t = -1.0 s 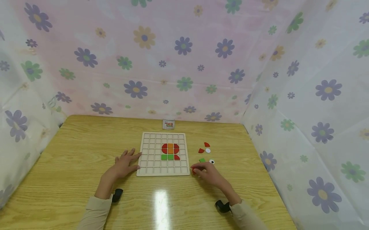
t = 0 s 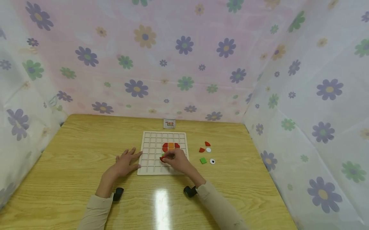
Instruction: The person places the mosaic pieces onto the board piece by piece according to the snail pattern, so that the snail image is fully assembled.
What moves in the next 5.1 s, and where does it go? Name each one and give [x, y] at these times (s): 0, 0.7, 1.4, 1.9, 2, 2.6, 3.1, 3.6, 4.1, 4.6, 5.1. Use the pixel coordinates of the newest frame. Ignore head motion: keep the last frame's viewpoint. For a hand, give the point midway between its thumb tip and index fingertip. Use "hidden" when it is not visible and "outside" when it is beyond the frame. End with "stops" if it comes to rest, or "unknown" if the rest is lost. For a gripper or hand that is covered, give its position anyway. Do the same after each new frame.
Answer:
green square tile: [203, 160] [203, 160] [203, 160] [203, 160] [203, 160] [203, 160] [201, 162] [182, 151] [161, 149] [159, 150] [159, 150]
right hand: [165, 161] [161, 156] [163, 153] [196, 156] [202, 159] [207, 164] [204, 165] [183, 153] [163, 152] stops

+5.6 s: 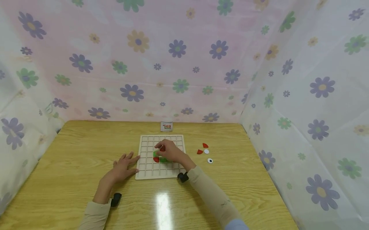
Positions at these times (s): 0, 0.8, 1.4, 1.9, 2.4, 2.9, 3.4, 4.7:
red quarter-circle tile: [199, 152] [200, 152] [197, 153] [195, 153] [197, 150] [191, 150] [178, 145] [156, 148]
right hand: [158, 151] [203, 153] [199, 155] [197, 155] [199, 151] [194, 150] [179, 146] [159, 147]

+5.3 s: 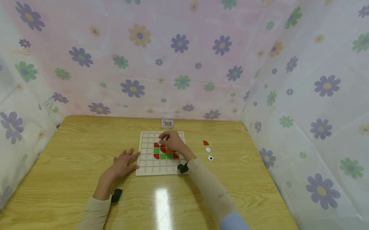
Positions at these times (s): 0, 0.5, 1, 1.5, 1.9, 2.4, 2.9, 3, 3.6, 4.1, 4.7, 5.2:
red quarter-circle tile: [206, 143] [206, 143] [206, 143] [204, 144] [202, 144] [200, 143] [192, 144] [190, 145] [182, 147] [175, 147] [169, 146] [166, 146]
right hand: [163, 141] [195, 144] [212, 146] [207, 146] [205, 145] [202, 145] [194, 146] [191, 147] [184, 149] [177, 150] [171, 148] [168, 147]

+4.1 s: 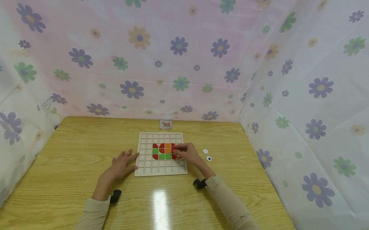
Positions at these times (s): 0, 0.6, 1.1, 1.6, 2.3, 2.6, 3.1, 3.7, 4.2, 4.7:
red quarter-circle tile: [174, 148] [168, 147] [165, 147] [162, 148] [157, 148] [155, 142] [152, 143] [151, 145] stops
right hand: [176, 150] [170, 149] [167, 148] [164, 150] [159, 148] [157, 143] [154, 142] [153, 143] stops

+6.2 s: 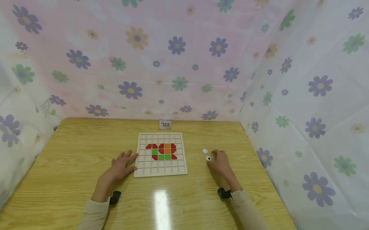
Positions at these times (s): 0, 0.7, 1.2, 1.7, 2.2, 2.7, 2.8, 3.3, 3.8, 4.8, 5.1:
round white eye tile: [209, 158] [207, 159] [183, 152] [162, 142] [156, 139] stops
round white eye tile: [205, 151] [205, 151] [205, 151] [205, 151] [205, 151] [205, 151] [205, 151] [204, 152] [204, 152] [199, 152] [192, 151]
right hand: [212, 157] [211, 161] [185, 154] [164, 143] [158, 141] [161, 138] [165, 136] [195, 144] [206, 154] [202, 152] [196, 151]

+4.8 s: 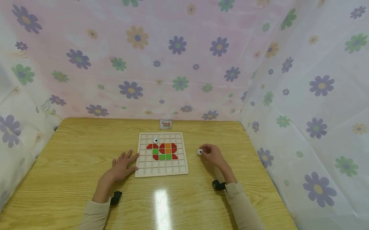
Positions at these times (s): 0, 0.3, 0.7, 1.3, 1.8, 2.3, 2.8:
round white eye tile: [200, 152] [193, 151] [181, 148] [159, 140] [154, 138] [151, 140] [150, 140]
right hand: [203, 151] [197, 151] [184, 148] [163, 140] [157, 137] [154, 139] [153, 140]

